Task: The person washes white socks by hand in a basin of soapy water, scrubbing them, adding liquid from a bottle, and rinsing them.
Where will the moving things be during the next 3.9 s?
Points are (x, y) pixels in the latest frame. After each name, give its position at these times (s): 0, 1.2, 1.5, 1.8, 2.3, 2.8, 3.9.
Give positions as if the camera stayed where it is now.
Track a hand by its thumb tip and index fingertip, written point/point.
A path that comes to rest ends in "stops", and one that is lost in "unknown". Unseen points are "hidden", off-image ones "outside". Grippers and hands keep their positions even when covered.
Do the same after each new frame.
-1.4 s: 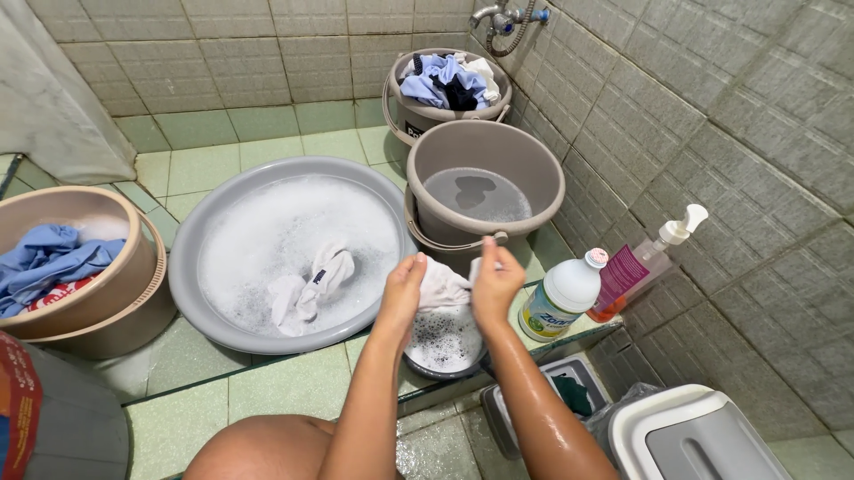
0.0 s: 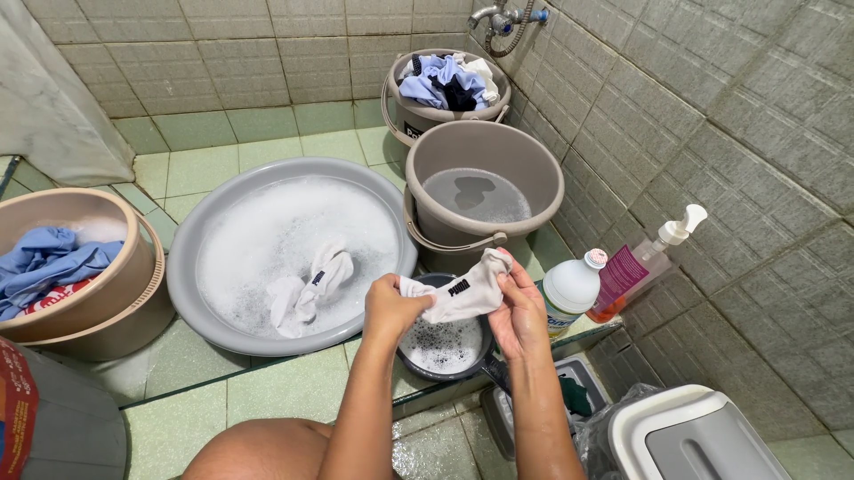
white sock with black logo: (459, 292) (432, 266) (436, 274) (450, 298) (460, 296) (444, 300) (451, 309)
left hand: (432, 299)/(414, 291) (402, 243)/(417, 240) (377, 248)/(390, 247) (407, 255)/(414, 267) (445, 276)/(445, 278) (444, 267)/(444, 269) (450, 264)/(451, 269)
right hand: (500, 276)/(499, 253) (463, 295)/(452, 295) (491, 288)/(490, 281) (494, 268)/(495, 267) (483, 276)/(495, 267) (450, 326)/(452, 315) (453, 355)/(443, 329)

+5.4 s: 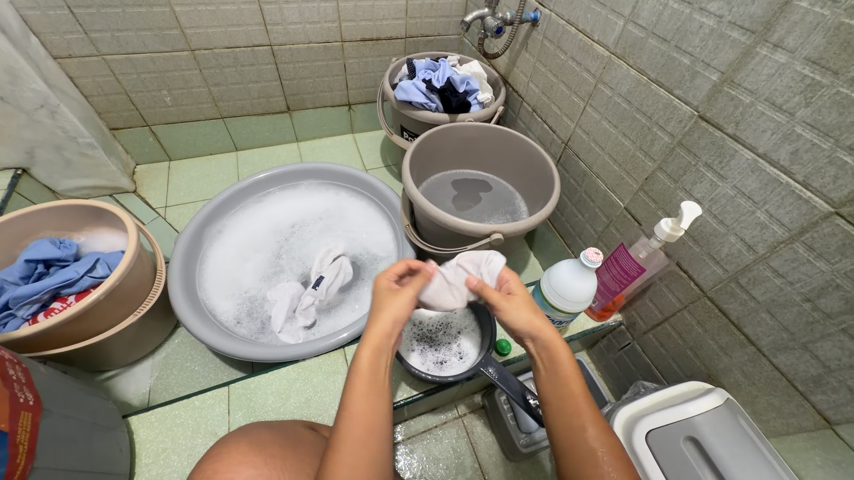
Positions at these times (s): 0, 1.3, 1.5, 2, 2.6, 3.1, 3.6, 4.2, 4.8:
white sock with black logo: (458, 279) (459, 300) (455, 313) (446, 318) (446, 304) (452, 298) (450, 297) (444, 302) (434, 301)
left hand: (435, 269)/(435, 274) (439, 270)/(440, 282) (441, 277)/(439, 287) (438, 276)/(435, 286) (433, 271)/(430, 282) (435, 270)/(440, 293) (435, 272)/(442, 285) (396, 264)/(414, 278) (432, 278)/(442, 293)
right hand: (470, 279)/(462, 267) (455, 322)/(456, 292) (458, 327)/(456, 306) (455, 336)/(443, 317) (456, 308)/(443, 298) (473, 290)/(443, 285) (474, 291)/(443, 283) (491, 283)/(487, 285) (408, 317)/(408, 324)

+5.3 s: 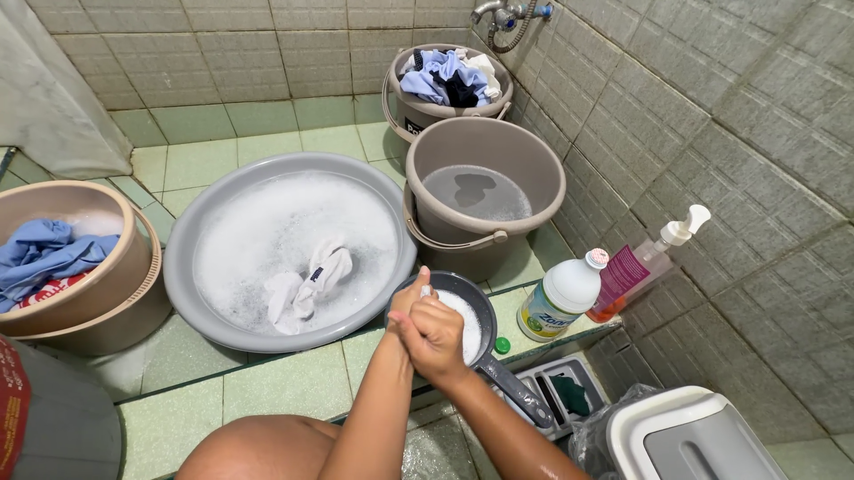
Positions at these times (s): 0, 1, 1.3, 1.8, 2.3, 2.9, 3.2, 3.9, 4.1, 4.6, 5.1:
white sock with black logo: (427, 293) (434, 304) (431, 287) hidden hidden (462, 273) (467, 271) (448, 282) (457, 273) (470, 258) (450, 263)
left hand: (424, 268)/(429, 286) (433, 271)/(445, 287) (426, 267)/(433, 284) (431, 268)/(442, 287) (438, 268)/(443, 287) (421, 272)/(413, 263) (416, 264)/(401, 253) (385, 246)/(387, 244) (384, 250)/(400, 251) (452, 282)/(448, 273) (405, 245)/(419, 249)
right hand: (413, 303)/(421, 317) (438, 260)/(441, 278) (402, 305)/(421, 322) (421, 278)/(421, 285) (426, 275)/(438, 295) (530, 232)/(514, 246) (533, 235)/(519, 247) (492, 290)/(500, 287) (510, 261)/(509, 264) (499, 239)/(497, 238) (488, 249)/(496, 247)

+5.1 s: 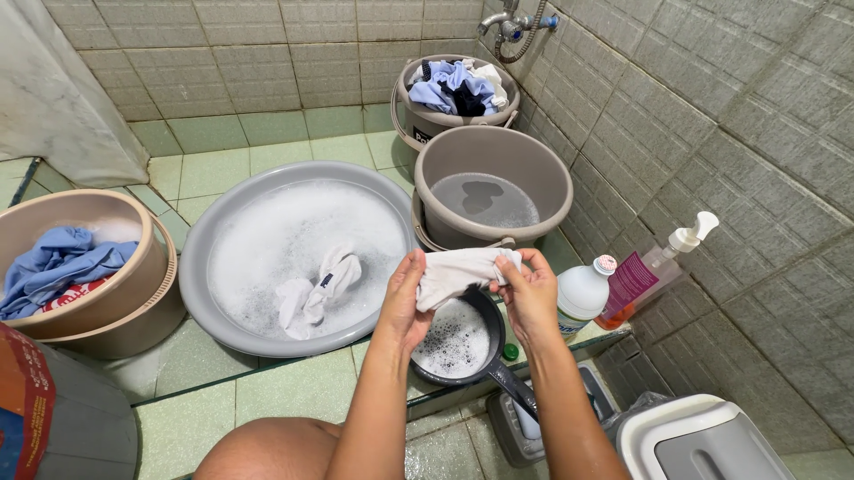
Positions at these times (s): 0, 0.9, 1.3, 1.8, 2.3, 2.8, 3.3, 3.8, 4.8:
white sock with black logo: (462, 271) hidden hidden (463, 307) (456, 304) (448, 301) (507, 289) (467, 287) (437, 302)
left hand: (419, 253)/(432, 256) (439, 268)/(446, 288) (442, 270)/(450, 290) (452, 273)/(464, 291) (446, 268)/(455, 290) (442, 263)/(449, 288) (464, 296)/(455, 307) (406, 253)/(426, 270) (433, 270)/(443, 291)
right hand: (499, 258)/(508, 256) (439, 283)/(441, 298) (441, 277)/(446, 296) (463, 265)/(467, 287) (445, 288)/(448, 308) (421, 321)/(444, 343) (577, 231)/(559, 257) (545, 260)/(522, 267) (423, 311)/(438, 333)

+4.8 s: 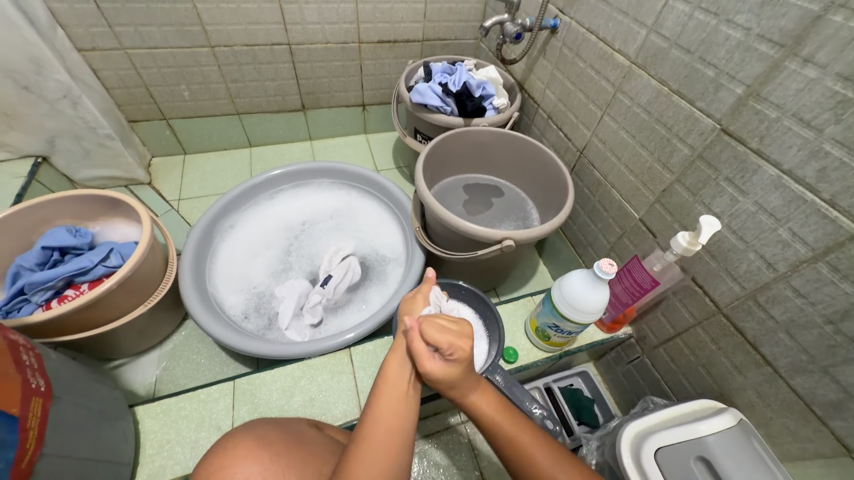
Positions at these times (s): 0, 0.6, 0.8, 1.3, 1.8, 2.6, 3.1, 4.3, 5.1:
white sock with black logo: (435, 303) (452, 310) (443, 301) (440, 297) (452, 305) (456, 304) (443, 305) (490, 276) (458, 263)
left hand: (431, 270)/(441, 291) (444, 276)/(456, 293) (438, 271)/(448, 292) (438, 275)/(450, 293) (443, 273)/(455, 290) (449, 275)/(461, 292) (440, 269)/(451, 286) (445, 276)/(447, 284) (392, 242)/(412, 257)
right hand: (420, 311)/(434, 334) (460, 268)/(465, 293) (427, 313)/(441, 337) (440, 300)/(448, 321) (465, 271)/(471, 294) (465, 267)/(471, 289) (451, 280)/(455, 299) (569, 226)/(545, 235) (519, 266)/(506, 232)

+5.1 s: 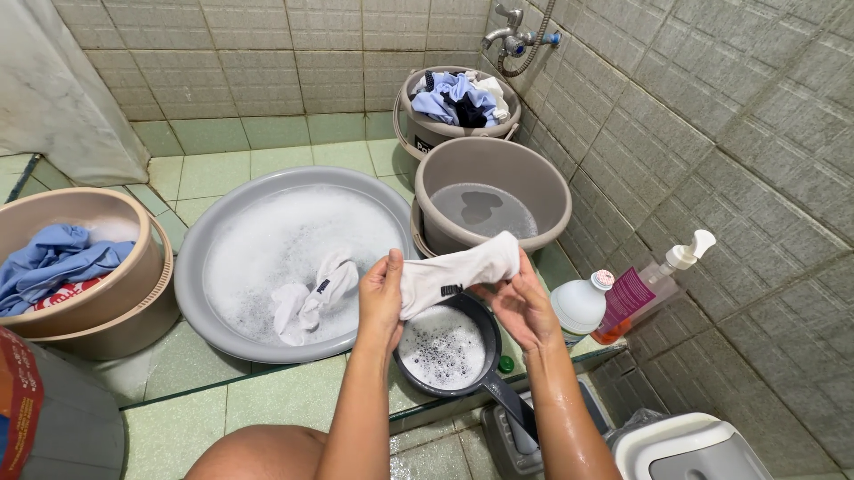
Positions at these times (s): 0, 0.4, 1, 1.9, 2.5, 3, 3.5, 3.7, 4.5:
white sock with black logo: (458, 273) (453, 303) (425, 314) (440, 313) (445, 328) (451, 330) (438, 317) (443, 328) hidden
left hand: (394, 251)/(412, 266) (427, 278)/(445, 291) (428, 281)/(432, 297) (429, 273)/(445, 293) (442, 291)/(453, 304) (452, 292)/(464, 311) (437, 286)/(451, 302) (440, 299)/(452, 305) (438, 291)/(446, 308)
right hand: (518, 278)/(506, 244) (474, 279)/(469, 294) (403, 326)/(419, 344) (465, 287)/(453, 304) (455, 280)/(459, 301) (472, 274)/(473, 297) (457, 297)/(451, 304) (448, 278)/(457, 305) (444, 295)/(445, 311)

